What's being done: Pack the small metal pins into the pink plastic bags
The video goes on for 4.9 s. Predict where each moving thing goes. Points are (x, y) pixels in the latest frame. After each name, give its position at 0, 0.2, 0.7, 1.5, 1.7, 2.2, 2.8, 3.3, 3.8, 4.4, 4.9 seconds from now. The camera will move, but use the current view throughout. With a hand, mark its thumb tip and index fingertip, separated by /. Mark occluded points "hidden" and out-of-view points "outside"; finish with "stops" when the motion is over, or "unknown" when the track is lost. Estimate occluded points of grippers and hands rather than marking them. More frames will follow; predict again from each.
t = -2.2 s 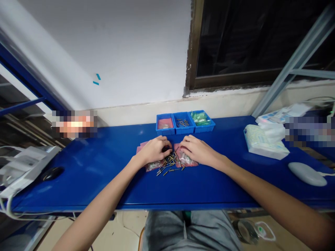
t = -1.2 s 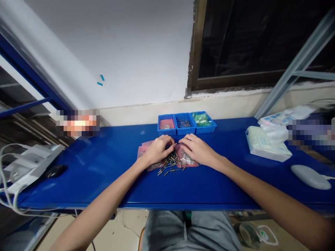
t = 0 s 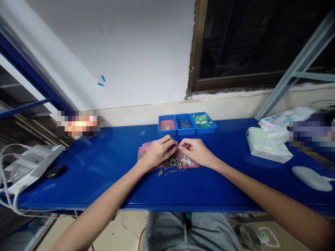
small metal pin: (178, 146) (178, 144) (177, 144) (178, 144) (178, 144) (178, 144) (179, 146) (179, 144) (183, 127) hidden hidden
left hand: (176, 147)/(177, 146) (177, 146)/(177, 145) (177, 143)/(176, 141) (176, 143)/(179, 143) (177, 145)/(179, 144) (177, 142)/(176, 139) (178, 148)/(180, 147) (178, 144)/(178, 144) (175, 140)/(175, 137) (174, 146)/(174, 146) (174, 151)/(175, 150)
right hand: (180, 147)/(180, 151) (179, 146)/(179, 148) (179, 147)/(179, 149) (180, 146)/(179, 150) (180, 146)/(178, 150) (180, 146)/(179, 148) (182, 146)/(182, 150) (180, 146)/(179, 148) (188, 127)/(184, 129) (180, 150)/(181, 152) (180, 152)/(180, 153)

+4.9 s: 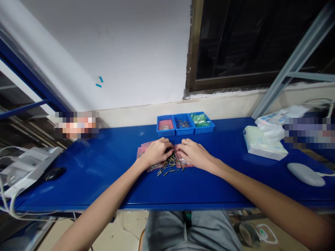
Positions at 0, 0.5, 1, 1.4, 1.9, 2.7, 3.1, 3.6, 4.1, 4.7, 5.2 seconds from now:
left hand: (173, 150)/(173, 150) (173, 150)/(174, 151) (172, 144)/(174, 145) (174, 141)/(175, 142) (174, 140)/(174, 140) (174, 145)/(175, 144) (174, 142)/(177, 141) (175, 140)/(175, 137) (175, 145)/(176, 145) stops
right hand: (179, 152)/(179, 153) (179, 151)/(179, 153) (179, 149)/(180, 152) (179, 148)/(178, 150) (178, 146)/(177, 149) (180, 145)/(180, 149) (179, 145)/(178, 145) (178, 145)/(177, 150) (179, 142)/(179, 147) (180, 144)/(178, 145) (178, 146)/(177, 150)

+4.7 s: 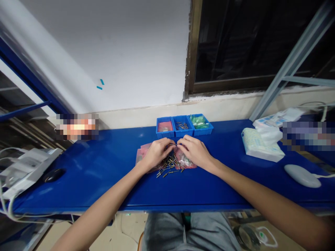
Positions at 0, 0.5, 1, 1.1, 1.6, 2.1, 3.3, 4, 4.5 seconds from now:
left hand: (175, 146)/(176, 145) (173, 146)/(176, 144) (174, 145)/(176, 141) (175, 145)/(177, 140) (174, 147)/(176, 145) (175, 144)/(177, 144) (169, 149)/(172, 148) (170, 149)/(170, 150) (173, 145)/(174, 144)
right hand: (179, 145)/(177, 146) (177, 148)/(176, 152) (178, 147)/(177, 147) (178, 147)/(177, 149) (178, 146)/(178, 151) (179, 145)/(175, 144) (176, 152)/(177, 154) (177, 149)/(177, 152) (177, 145)/(177, 146)

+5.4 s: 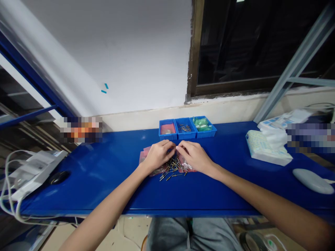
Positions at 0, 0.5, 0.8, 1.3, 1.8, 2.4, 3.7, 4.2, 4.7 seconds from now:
left hand: (175, 149)/(174, 149) (178, 148)/(180, 148) (176, 146)/(178, 144) (176, 152)/(177, 152) (177, 147)/(177, 148) (176, 144)/(175, 142) (173, 152)/(174, 151) (172, 152)/(176, 152) (175, 146)/(175, 144)
right hand: (178, 148)/(180, 152) (180, 149)/(180, 150) (179, 149)/(181, 155) (180, 149)/(183, 155) (180, 148)/(178, 149) (181, 145)/(179, 149) (186, 140)/(185, 142) (179, 151)/(180, 154) (178, 151)/(179, 153)

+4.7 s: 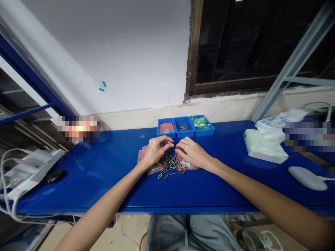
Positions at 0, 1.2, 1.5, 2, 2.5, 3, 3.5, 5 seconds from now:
small metal pin: (173, 144) (175, 145) (175, 143) (175, 145) (176, 144) (175, 143) (175, 144) (183, 131)
left hand: (173, 144)/(173, 143) (174, 146)/(176, 145) (173, 144)/(175, 143) (174, 143)/(173, 140) (173, 145)/(175, 145) (173, 143)/(173, 145) (173, 145)/(176, 145) (171, 140)/(171, 134)
right hand: (177, 150)/(178, 152) (178, 147)/(178, 151) (177, 143)/(175, 144) (175, 147)/(177, 151) (178, 144)/(180, 151) (177, 145)/(175, 147) (178, 147)/(177, 150) (183, 135)/(181, 139)

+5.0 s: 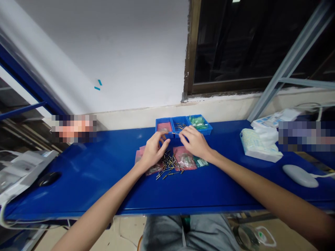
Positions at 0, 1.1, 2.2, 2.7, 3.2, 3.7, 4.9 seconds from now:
left hand: (169, 140)/(169, 134) (167, 151)/(172, 148) (168, 148)/(171, 148) (167, 147)/(172, 146) (166, 140)/(174, 139) (171, 142)/(173, 141) (171, 144)/(173, 142)
right hand: (181, 134)/(179, 138) (176, 150)/(176, 153) (175, 151)/(177, 153) (175, 151)/(176, 153) (175, 150)/(176, 152) (173, 148)/(172, 150) (177, 142)/(176, 147)

